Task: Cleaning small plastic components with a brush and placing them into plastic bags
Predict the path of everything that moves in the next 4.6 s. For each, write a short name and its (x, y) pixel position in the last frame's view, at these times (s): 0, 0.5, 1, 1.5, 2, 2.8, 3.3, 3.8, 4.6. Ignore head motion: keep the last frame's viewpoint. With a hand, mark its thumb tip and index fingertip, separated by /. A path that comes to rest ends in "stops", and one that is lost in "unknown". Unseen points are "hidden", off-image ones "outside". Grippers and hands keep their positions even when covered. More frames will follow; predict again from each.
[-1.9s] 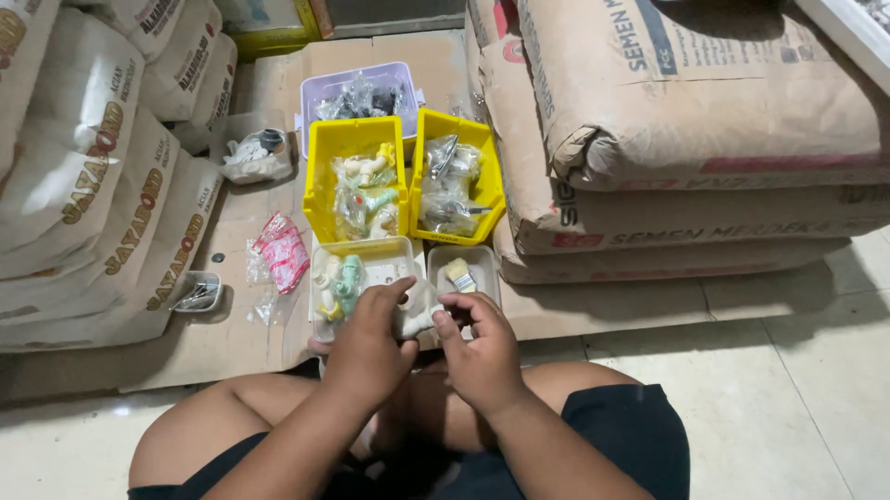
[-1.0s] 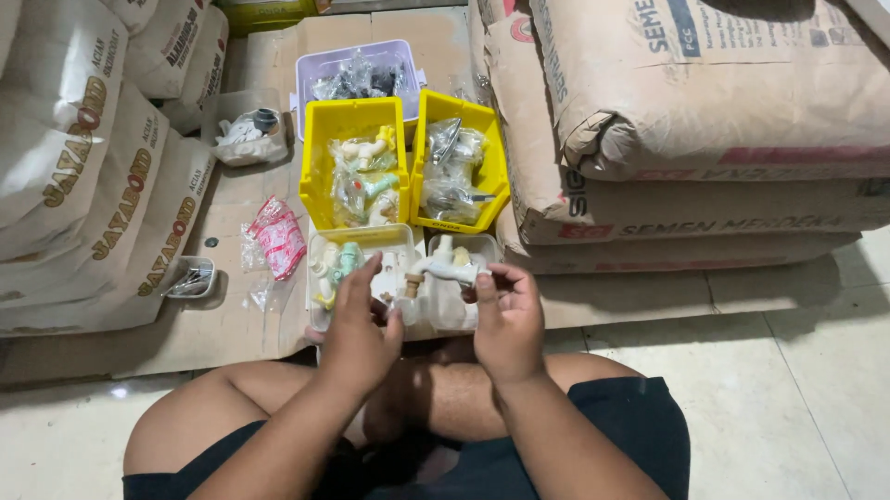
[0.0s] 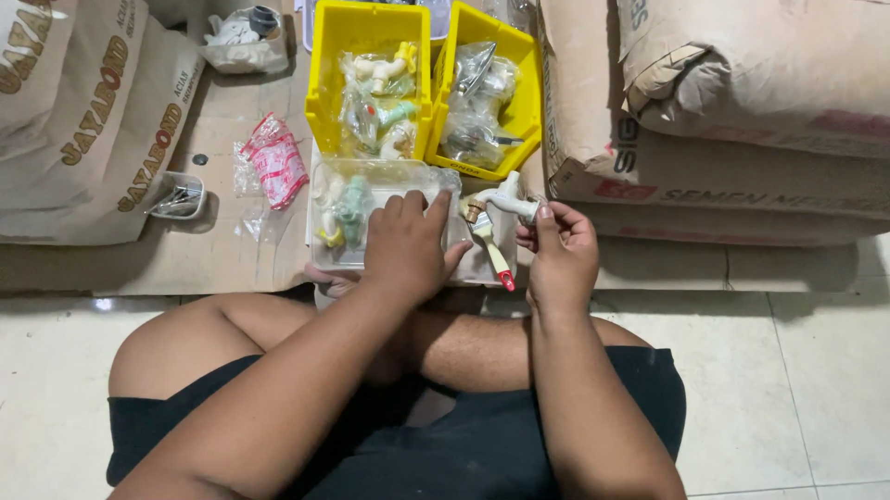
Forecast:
white plastic faucet with brass nozzle: (503, 201) (491, 191) (470, 198) (471, 201) (469, 209) (475, 221) (472, 231) (464, 247) (463, 244)
clear plastic bag: (394, 185) (397, 177) (397, 177) (442, 214) (439, 220) (438, 232) (438, 259) (446, 272) (443, 284)
left hand: (465, 247)/(446, 194) (459, 219)/(429, 170) (436, 227)/(430, 180) (440, 229)/(441, 187) (442, 220)/(441, 198) (451, 225)/(452, 210) (448, 224)/(449, 207) (454, 223)/(458, 214) (468, 259)/(469, 211)
right hand: (548, 209)/(554, 207) (524, 205)/(533, 205) (497, 209)/(508, 208) (485, 222)/(506, 215) (503, 222)/(515, 207) (517, 221)/(523, 203) (504, 228)/(511, 208) (475, 240)/(490, 234) (479, 235)/(493, 230)

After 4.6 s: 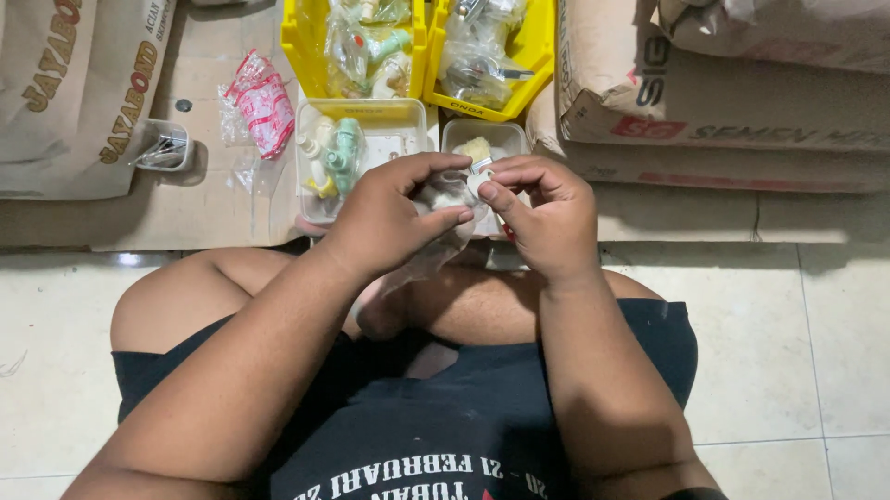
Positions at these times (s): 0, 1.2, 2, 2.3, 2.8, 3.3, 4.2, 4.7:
white plastic faucet with brass nozzle: (462, 193) (457, 193) (452, 210) (448, 214) (452, 206) (445, 233) (457, 234) (426, 197)
clear plastic bag: (435, 239) (435, 244) (442, 243) (444, 236) (463, 233) (451, 257) (460, 227) (458, 186)
left hand: (468, 210)/(469, 155) (456, 199)/(461, 151) (448, 193)/(460, 179) (446, 193)/(457, 185) (439, 210)/(438, 168) (436, 197)/(447, 192) (464, 262)/(465, 216) (434, 220)/(428, 169)
right hand: (480, 183)/(495, 178) (467, 206)/(469, 174) (464, 197)/(464, 189) (460, 202)/(463, 196) (468, 198)/(469, 195) (467, 205)/(461, 203) (478, 206)/(491, 218) (517, 174)/(543, 167)

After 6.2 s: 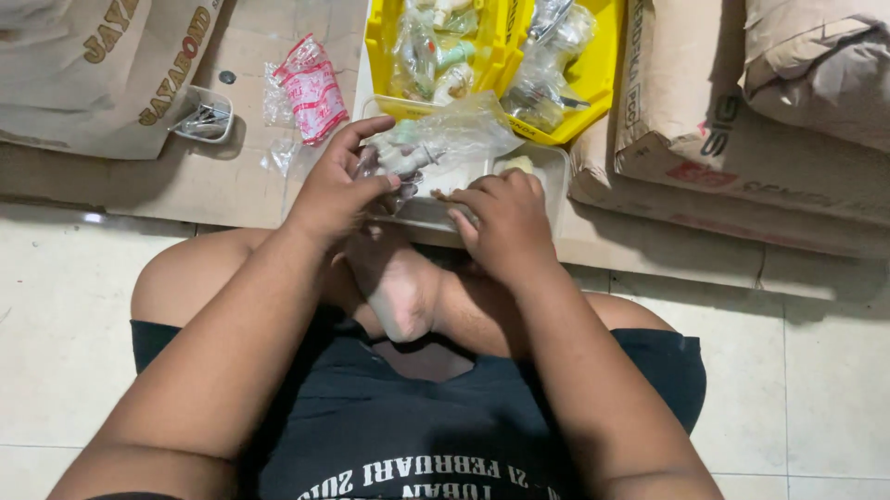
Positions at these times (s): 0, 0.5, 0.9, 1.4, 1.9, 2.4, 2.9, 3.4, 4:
white plastic faucet with brass nozzle: (403, 161) (392, 162) (398, 172) (423, 219) (431, 232) (433, 236) stops
clear plastic bag: (442, 142) (431, 136) (436, 150) (465, 212) (467, 230) (467, 234) (466, 238) (480, 229) (482, 232)
small brown faucet handle: (444, 196) (466, 192) (485, 188) (543, 216) (533, 240) (523, 240) (510, 253) (512, 232) (510, 235)
left hand: (399, 182)/(390, 117) (394, 191)/(381, 125) (396, 195)/(385, 134) (420, 243)/(424, 177) (421, 260)/(423, 199) (422, 265)/(424, 202) (426, 264)/(428, 200) (430, 253)/(439, 189) (430, 258)/(433, 199)
right hand: (454, 214)/(455, 202) (436, 181)/(437, 183) (498, 179)/(503, 163) (552, 200)/(574, 181) (553, 225)/(559, 208) (536, 245)/(534, 208) (543, 250)/(541, 210) (576, 248)/(576, 202) (536, 258)/(553, 207)

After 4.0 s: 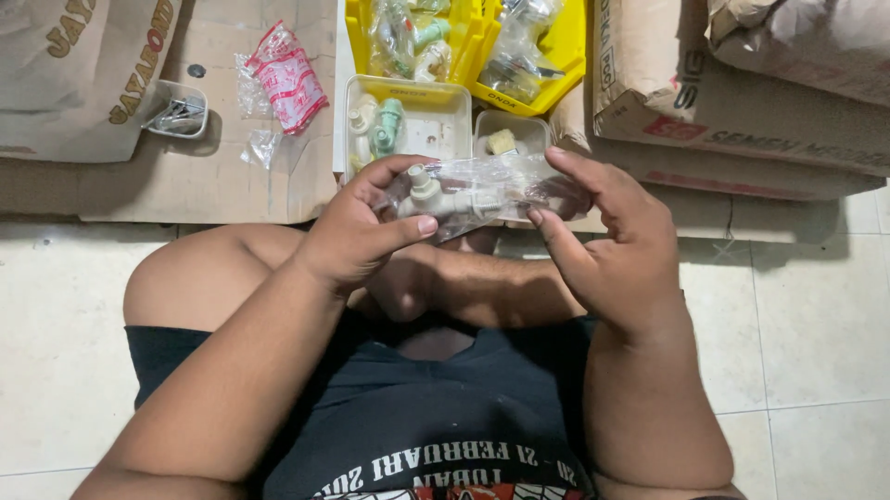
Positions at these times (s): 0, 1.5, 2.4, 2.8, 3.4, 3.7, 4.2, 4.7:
white plastic faucet with brass nozzle: (439, 200) (459, 205) (509, 203) (521, 217) (521, 278) (549, 286) (510, 270) (514, 247)
clear plastic bag: (484, 192) (504, 189) (552, 186) (563, 200) (556, 262) (575, 250) (533, 252) (533, 234)
small brown faucet handle: (512, 190) (513, 176) (545, 171) (527, 183) hidden hidden hidden hidden
left hand: (434, 224)/(431, 167) (442, 219)/(439, 177) (460, 209)/(451, 179) (459, 184)/(457, 171) (500, 241)/(506, 224) (510, 264)/(527, 236) (486, 291)/(503, 242) (485, 262)/(486, 221)
right hand: (539, 210)/(553, 156) (531, 234)/(563, 175) (586, 223)/(597, 187) (643, 246)/(623, 222) (638, 261)/(621, 281) (629, 269)/(604, 273) (629, 259)/(594, 251) (612, 258)/(579, 254)

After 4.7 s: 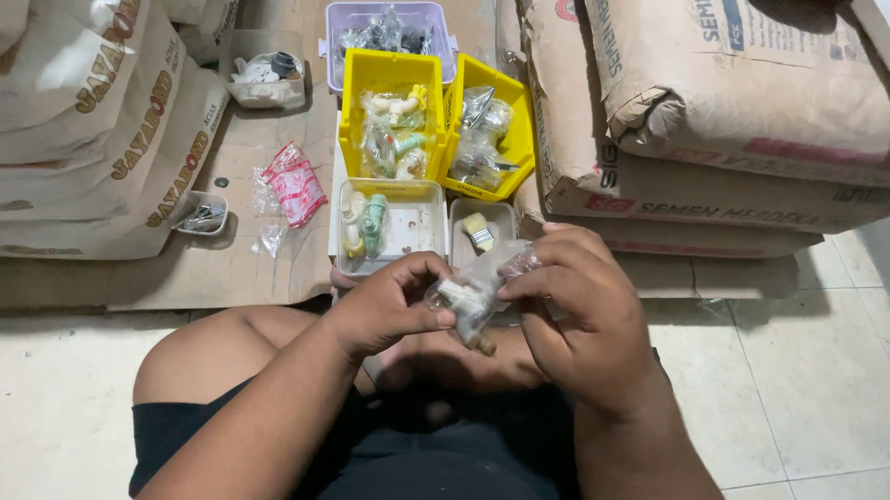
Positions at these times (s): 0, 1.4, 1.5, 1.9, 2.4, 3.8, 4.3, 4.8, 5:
white plastic faucet with brass nozzle: (467, 301) (455, 293) (453, 286) (453, 297) (452, 286) (448, 280) (450, 264) (449, 288) (448, 281)
clear plastic bag: (481, 290) (486, 278) (488, 271) (497, 285) (486, 274) (474, 274) (478, 261) (477, 279) (481, 272)
left hand: (450, 319)/(451, 285) (473, 316)/(465, 295) (468, 308)/(449, 286) (469, 326)/(464, 282) (445, 257)/(452, 273) (434, 280)/(422, 225) (422, 243)/(412, 230) (440, 251)/(415, 237) (426, 244)/(405, 231)
right hand: (535, 302)/(505, 298) (532, 276)/(526, 254) (541, 264)/(540, 253) (491, 297)/(493, 272) (477, 274)/(480, 261) (499, 265)/(501, 257) (510, 251)/(514, 250) (472, 298)/(491, 258) (477, 279)/(502, 250)

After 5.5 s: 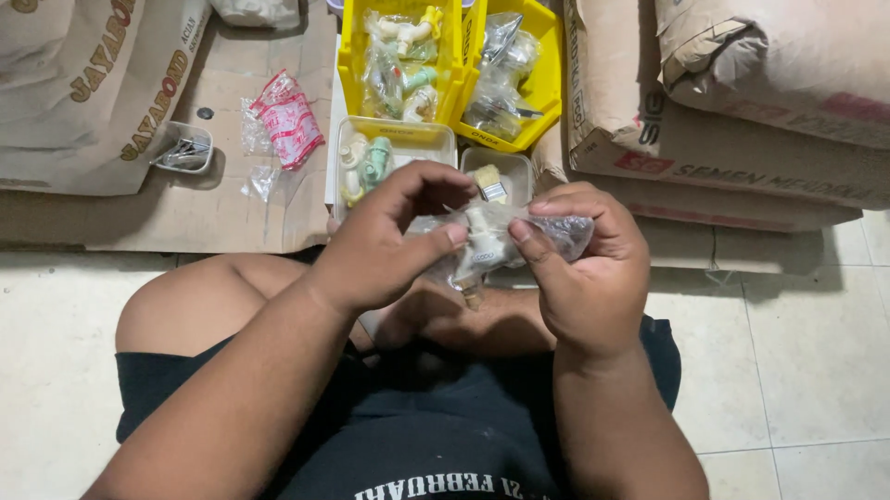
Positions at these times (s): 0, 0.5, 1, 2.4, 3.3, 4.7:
white plastic faucet with brass nozzle: (484, 247) (474, 252) (476, 245) (455, 230) hidden hidden
clear plastic bag: (503, 243) (493, 245) (494, 241) (474, 234) (471, 244) (470, 233)
left hand: (463, 231)/(468, 178) (495, 287)/(497, 206) (470, 264)/(476, 224) (450, 245)/(444, 220) (443, 235)/(450, 221) (449, 235)/(458, 217)
right hand: (515, 222)/(541, 215) (493, 237)/(515, 220) (525, 232)/(521, 221) (460, 247)/(460, 217) (454, 243)/(451, 233) (456, 241)/(468, 221)

